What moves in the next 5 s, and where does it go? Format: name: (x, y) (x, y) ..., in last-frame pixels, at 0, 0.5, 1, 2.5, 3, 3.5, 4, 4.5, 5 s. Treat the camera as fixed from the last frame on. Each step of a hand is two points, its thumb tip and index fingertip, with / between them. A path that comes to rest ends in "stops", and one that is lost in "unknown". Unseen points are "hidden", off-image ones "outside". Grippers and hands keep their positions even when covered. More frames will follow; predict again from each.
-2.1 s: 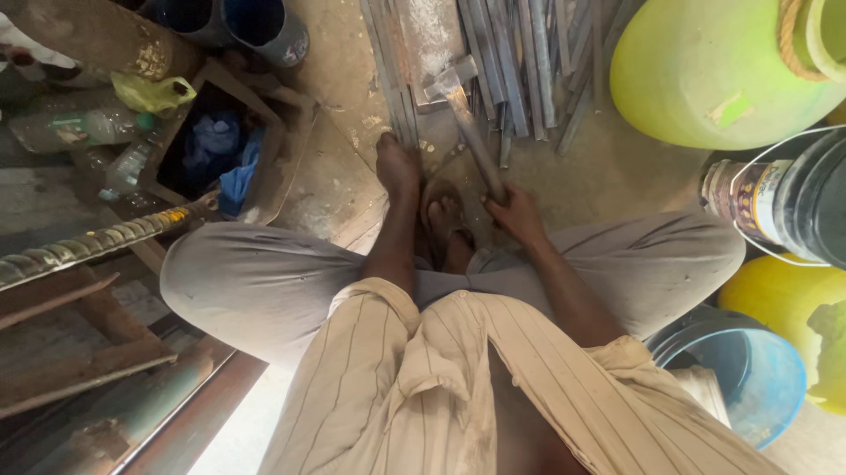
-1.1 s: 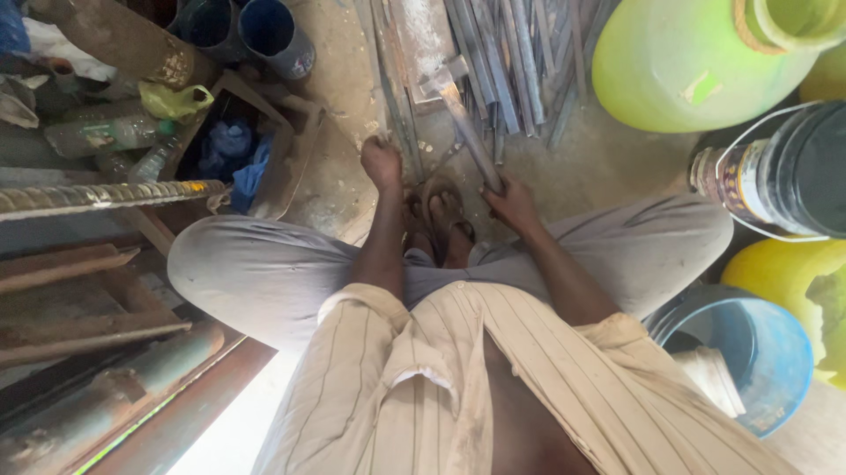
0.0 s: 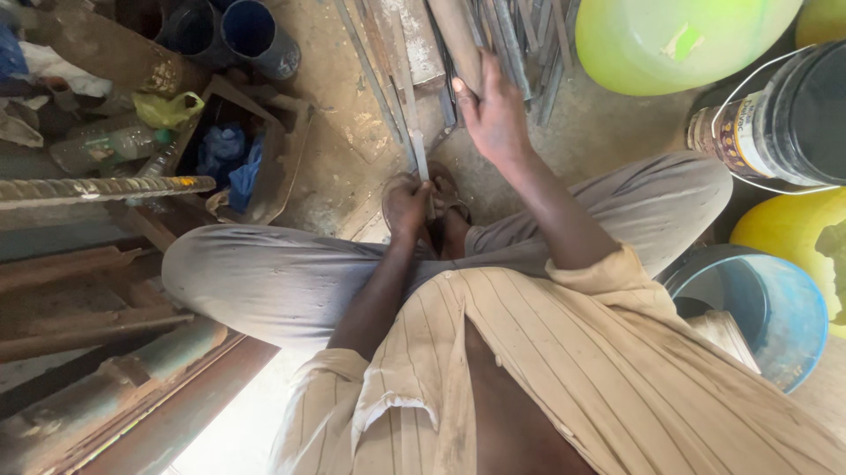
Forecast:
wooden-handled hammer: (452, 26) (474, 77) (461, 114) (468, 67) (445, 38) (480, 49) (472, 48) (430, 81) (443, 71)
flat metal strip: (410, 99) (407, 86) (418, 56) (404, 55) (400, 53) (400, 57) (402, 56) (397, 63) (396, 66)
left hand: (428, 182)/(434, 192) (422, 167)/(429, 175) (411, 88)/(435, 90) (421, 113)/(428, 125) (416, 108)/(419, 126) (415, 103)/(425, 124) (411, 107)/(438, 122) (412, 110)/(422, 125) (412, 112)/(424, 128)
right hand: (459, 84)/(477, 57) (485, 143)/(487, 148) (473, 164)/(472, 172) (478, 146)/(485, 133) (450, 95)/(464, 73) (478, 112)/(483, 104) (474, 113)/(483, 100) (457, 135)/(470, 122) (458, 121)/(470, 116)

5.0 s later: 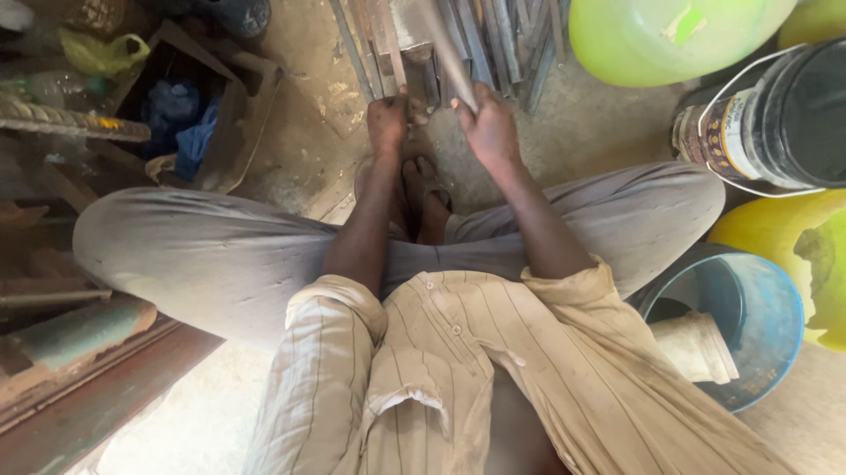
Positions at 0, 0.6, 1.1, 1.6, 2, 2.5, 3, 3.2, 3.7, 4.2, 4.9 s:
wooden-handled hammer: (442, 42) (453, 59) (456, 60) (452, 56) (450, 65) (449, 62) (461, 33) (486, 22) (444, 39) (451, 41) (461, 24)
flat metal strip: (390, 33) (407, 5) (414, 3) (265, 63) (271, 75) (297, 61) (373, 69) (392, 79) (390, 71) (405, 32) (395, 11)
left hand: (404, 86)/(416, 104) (407, 42)/(437, 61) (387, 32)/(444, 57) (327, 48)/(335, 49) (227, 35)/(226, 29) (325, 82)/(319, 84) (375, 90)/(388, 100) (399, 117)/(407, 125) (397, 107)/(401, 111) (416, 93)/(424, 86) (412, 77)/(419, 80)
right hand: (454, 100)/(467, 96) (461, 111)/(458, 125) (464, 110)/(457, 123) (462, 107)/(456, 122) (460, 109)/(454, 122) (460, 112)/(456, 124) (461, 98)/(468, 86) (475, 74)/(500, 39) (458, 100)/(467, 92) (465, 107)/(474, 94) (465, 97)/(480, 69)

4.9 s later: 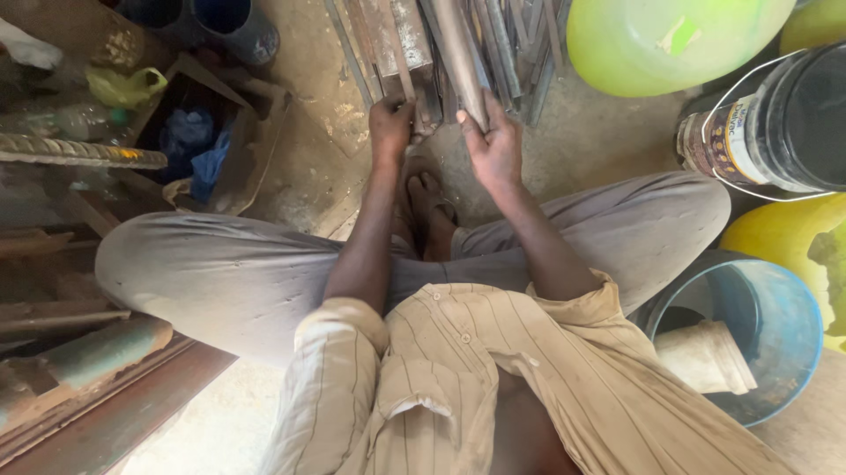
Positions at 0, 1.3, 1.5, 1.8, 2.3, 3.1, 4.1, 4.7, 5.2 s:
wooden-handled hammer: (456, 47) (456, 55) (453, 66) (453, 69) (452, 68) (448, 43) (437, 22) (492, 31) (474, 62)
flat metal strip: (394, 37) (399, 54) (395, 40) (399, 41) (405, 34) (396, 49) (392, 62) (435, 33) hidden
left hand: (412, 98)/(419, 100) (404, 106)/(423, 121) (393, 83)/(420, 103) (396, 75)/(424, 96) (402, 74)/(423, 93) (413, 115)/(405, 124) (405, 156)/(402, 160) (443, 110)/(437, 113) (401, 114)/(400, 121)
right hand: (463, 115)/(477, 89) (463, 116)/(467, 104) (459, 125)/(462, 125) (459, 126)/(461, 128) (459, 127)/(461, 122) (458, 114)/(472, 86) (445, 84)/(458, 64) (485, 96)/(487, 95) (475, 127)/(473, 138)

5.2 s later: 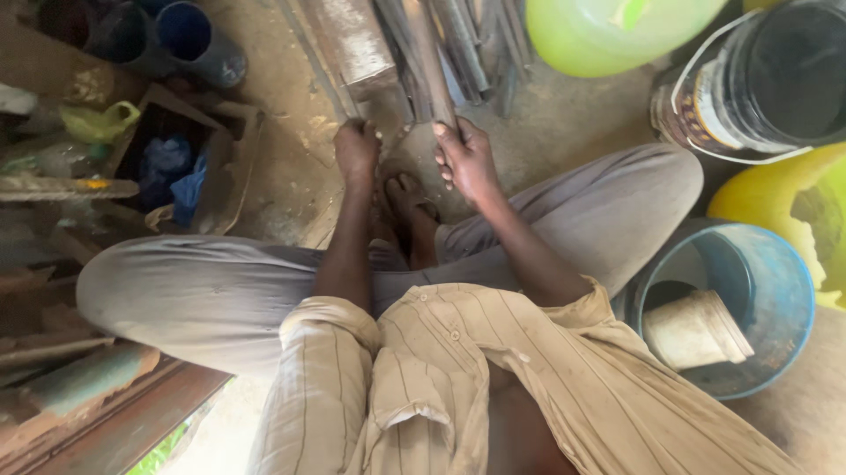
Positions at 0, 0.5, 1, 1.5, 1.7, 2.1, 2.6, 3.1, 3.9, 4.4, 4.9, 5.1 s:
wooden-handled hammer: (430, 63) (393, 89) (392, 84) (392, 85) (391, 82) (391, 87) (427, 55) (378, 52) (405, 79) (414, 85) (411, 83) (410, 71)
flat metal strip: (313, 59) (313, 59) (309, 65) (306, 57) (304, 45) (299, 77) (349, 99) (355, 103) (348, 74) (353, 48) (344, 36) (348, 46)
left hand: (370, 122)/(371, 128) (353, 138)/(343, 140) (353, 139)/(348, 142) (350, 127)/(342, 130) (343, 101)/(332, 117) (319, 115)/(321, 133) (391, 172)/(397, 176) (390, 179)/(396, 180) (377, 145)/(387, 156) (360, 82)/(381, 86) (353, 72)/(371, 79) (374, 82)/(383, 88)
right hand: (438, 128)/(439, 138) (417, 141)/(413, 154) (416, 142)/(414, 155) (416, 140)/(412, 155) (416, 138)/(410, 152) (410, 142)/(404, 148) (425, 120)/(433, 106) (401, 98)/(412, 80) (423, 141)/(435, 136) (428, 146)/(437, 134) (426, 146)/(435, 135) (424, 138)/(436, 120)

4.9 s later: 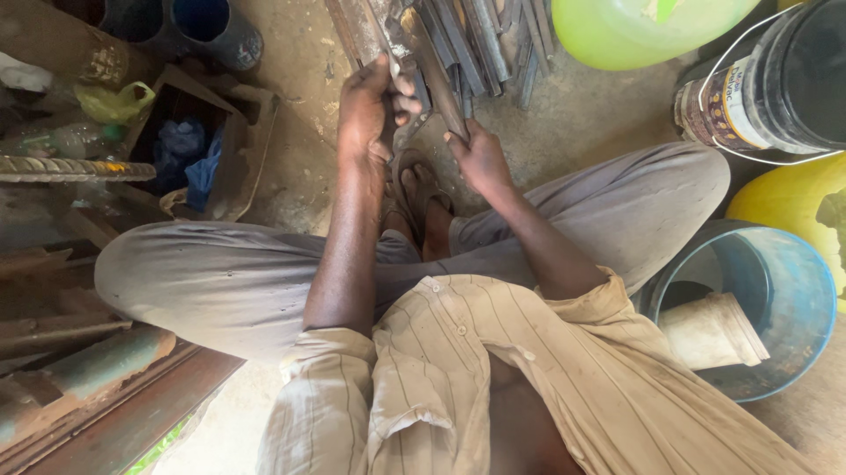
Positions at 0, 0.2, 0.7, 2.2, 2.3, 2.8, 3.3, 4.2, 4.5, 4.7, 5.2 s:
wooden-handled hammer: (435, 74) (436, 62) (402, 56) (430, 73) (430, 73) (431, 73) (430, 72) stops
flat metal strip: (377, 24) (376, 34) (374, 33) (374, 16) (374, 17) (377, 17) (370, 16) (300, 37) (214, 76) (270, 130) (329, 80)
left hand: (380, 61)/(398, 69) (397, 72)/(406, 78) (389, 68)/(403, 87) (379, 44)/(398, 64) (380, 43)/(399, 66) (349, 36)/(399, 63) (373, 44)/(392, 58) (264, 90)/(263, 90) (164, 53)/(170, 73) (231, 78)/(227, 89) (329, 130)/(325, 133)
right hand: (448, 139)/(457, 128) (448, 131)/(460, 113) (431, 111)/(447, 88) (444, 132)/(446, 133) (443, 132)/(446, 132) (444, 133)/(446, 128) (443, 133)/(446, 129) (444, 130)/(450, 138) (445, 134)/(449, 137) stops

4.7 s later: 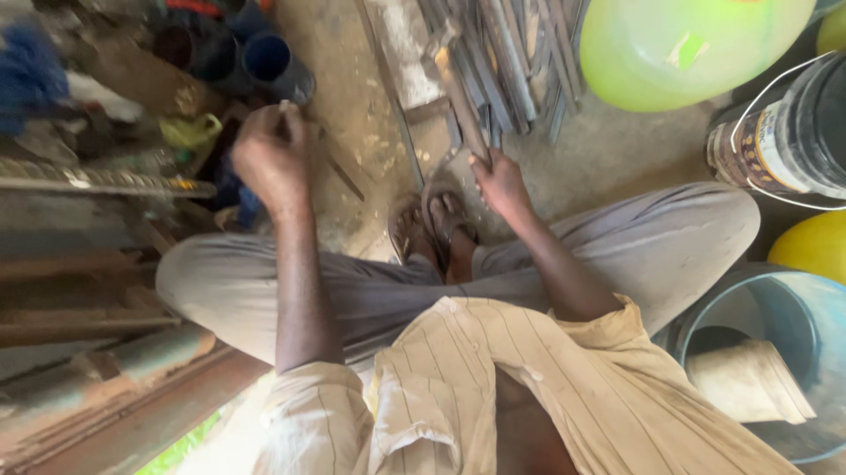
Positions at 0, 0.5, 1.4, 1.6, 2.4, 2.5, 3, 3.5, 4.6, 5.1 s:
wooden-handled hammer: (459, 100) (458, 101) (442, 89) (436, 85) (444, 81) (436, 87) (462, 98) (444, 78) (457, 100) (456, 100)
flat metal strip: (317, 150) (369, 113) (402, 132) (402, 132) (400, 126) (399, 123) (408, 92) (407, 92) (415, 84) (403, 64)
left hand: (289, 106)/(285, 115) (366, 156)/(362, 159) (401, 165)/(409, 174) (401, 165)/(410, 173) (402, 155)/(407, 169) (402, 156)/(407, 170) (412, 128)/(420, 140) (441, 144)/(446, 154) (412, 110)/(435, 121) (384, 86)/(442, 100)
right hand: (471, 160)/(476, 166) (469, 157)/(472, 161) (457, 138)/(468, 114) (455, 141)/(467, 118) (457, 139)/(467, 116) (458, 141)/(468, 124) (477, 151)/(480, 147) (459, 144)/(476, 113) (471, 156)/(479, 146) (468, 153)/(478, 138)

